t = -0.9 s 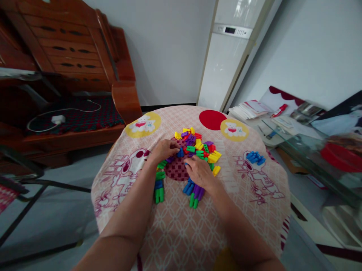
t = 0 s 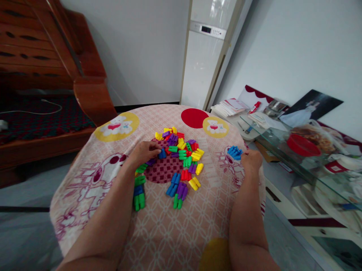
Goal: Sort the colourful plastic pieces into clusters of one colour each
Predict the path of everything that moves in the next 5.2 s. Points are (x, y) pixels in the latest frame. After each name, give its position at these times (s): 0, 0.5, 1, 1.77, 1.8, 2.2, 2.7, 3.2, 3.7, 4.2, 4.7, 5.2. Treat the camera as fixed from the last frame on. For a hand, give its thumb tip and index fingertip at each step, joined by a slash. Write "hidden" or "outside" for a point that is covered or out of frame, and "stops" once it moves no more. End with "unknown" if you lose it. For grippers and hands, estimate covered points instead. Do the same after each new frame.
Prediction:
blue plastic piece: (162, 154) (162, 153) (176, 154) (230, 154) (230, 154) hidden hidden hidden hidden hidden hidden hidden
blue plastic piece: (176, 178) (176, 178) (176, 178) (176, 178) (176, 178) (176, 178) (173, 179) (205, 148) (240, 155) (238, 155) hidden hidden
blue plastic piece: (171, 190) (171, 190) (171, 190) (171, 190) (171, 190) (171, 190) (171, 190) (171, 190) (171, 190) (171, 190) (170, 190) (168, 183)
left hand: (162, 152)/(162, 151) (162, 151)/(162, 151) (174, 152)/(175, 150) (172, 149)/(171, 149) (171, 149)/(171, 149) (150, 143)/(149, 143) (144, 149)/(144, 150) stops
right hand: (245, 155)/(242, 155) (244, 150)/(243, 150) (186, 151)/(182, 148) (232, 153)/(232, 152) (232, 153)/(232, 152) (207, 151)/(206, 149) (175, 183)/(173, 178) (203, 149)/(203, 146) (243, 161)/(241, 160) (243, 157)/(241, 154) (173, 189)/(174, 184) (168, 184)/(166, 184)

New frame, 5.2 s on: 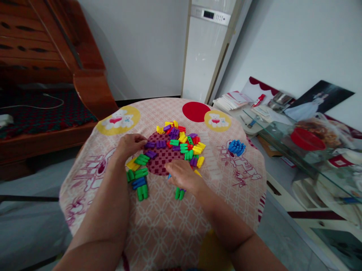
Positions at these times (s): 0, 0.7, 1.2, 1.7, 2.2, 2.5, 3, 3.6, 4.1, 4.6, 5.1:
blue plastic piece: (170, 175) (235, 149) (233, 150) (229, 151) (224, 152) (231, 150) (233, 151) hidden hidden hidden hidden
blue plastic piece: (139, 182) (139, 182) (139, 182) (139, 182) (139, 182) (139, 182) (139, 182) (133, 186) (144, 192) (208, 143) (241, 151)
green plastic piece: (143, 193) (143, 193) (143, 193) (143, 193) (143, 193) (143, 193) (143, 193) (143, 193) (150, 204) stops
left hand: (146, 143)/(147, 143) (147, 143)/(147, 143) (146, 143)/(147, 143) (147, 143)/(147, 143) (147, 143)/(147, 144) (146, 143)/(147, 143) (146, 143)/(147, 144) (140, 140)/(141, 142) (138, 139)/(138, 140) (142, 139)/(141, 140) (150, 141)/(150, 141)
right hand: (170, 176)/(167, 176) (241, 151)/(235, 147) (241, 152)/(236, 149) unknown

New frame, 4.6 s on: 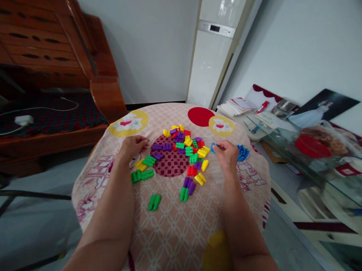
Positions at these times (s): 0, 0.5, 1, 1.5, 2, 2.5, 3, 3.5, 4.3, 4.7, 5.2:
blue plastic piece: (213, 147) (244, 156) hidden hidden hidden hidden hidden hidden hidden hidden hidden
red plastic piece: hidden hidden (201, 144) (201, 144) (201, 144) (190, 148) (193, 148) (212, 143) (214, 142) stops
green plastic piece: hidden hidden hidden hidden (193, 151) (188, 154) (190, 159) stops
left hand: (150, 141)/(148, 142) (157, 143)/(157, 143) (156, 143)/(157, 143) (158, 144)/(160, 143) (156, 143)/(159, 143) (153, 141)/(156, 140) stops
right hand: (216, 146)/(215, 146) (253, 155)/(253, 155) (231, 147)/(228, 149) (188, 149)/(187, 145) (193, 127)/(193, 125) (183, 134)/(177, 135) (192, 152)/(188, 148) (212, 142)/(211, 143) (205, 140)/(204, 138) (185, 157)/(180, 148) (174, 159)/(167, 155)

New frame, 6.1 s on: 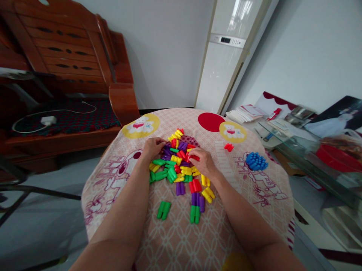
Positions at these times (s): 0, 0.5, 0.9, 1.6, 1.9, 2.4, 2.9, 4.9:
red plastic piece: (183, 155) (197, 149) (237, 141) (238, 144) (233, 149) (233, 149) (234, 149) hidden
red plastic piece: (174, 143) (174, 143) (174, 141) (171, 135) (174, 135) (186, 142) (192, 150) hidden
left hand: (165, 144)/(168, 145) (166, 143)/(168, 144) (177, 146)/(178, 139) (174, 138)/(172, 133) (177, 138)/(175, 133) (187, 146)/(188, 139) (193, 152)/(194, 146) (174, 136)/(171, 136)
right hand: (191, 158)/(188, 158) (201, 150)/(199, 150) (241, 143)/(239, 140) (241, 145)/(238, 144) (237, 149)/(234, 148) (214, 143)/(211, 145) (195, 151)/(194, 147) unknown

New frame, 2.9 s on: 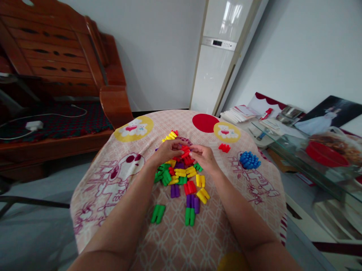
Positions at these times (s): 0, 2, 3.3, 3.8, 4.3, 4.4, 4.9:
red plastic piece: (175, 132) (175, 132) (190, 136) (226, 147) stops
left hand: (187, 154)/(188, 148) (167, 138)/(165, 139) (157, 147)/(158, 146) stops

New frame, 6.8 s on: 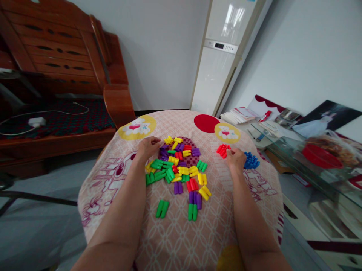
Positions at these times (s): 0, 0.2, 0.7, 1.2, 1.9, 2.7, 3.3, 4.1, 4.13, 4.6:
red plastic piece: (188, 148) (188, 148) (189, 150) (196, 150) (236, 149) (228, 153) hidden hidden hidden hidden
red plastic piece: (179, 156) (179, 156) (179, 156) (179, 156) (179, 156) (179, 156) (180, 157) (235, 147) (235, 148) (229, 155)
left hand: (160, 143)/(161, 141) (175, 142)/(179, 138) (188, 151)/(188, 150) (195, 152)/(196, 150) (176, 139)/(176, 137) (174, 147)/(175, 145) (179, 156)/(178, 155) (184, 145)/(184, 143) (182, 144)/(182, 142) (177, 142)/(176, 141)
right hand: (229, 150)/(228, 152) (224, 148)/(223, 151) (204, 156)/(206, 162) (202, 155)/(200, 155) (238, 150)/(236, 154) (234, 152)/(230, 155) (204, 156)/(204, 160) (236, 146)/(234, 148) (238, 147)/(236, 149) (234, 152)/(233, 156)

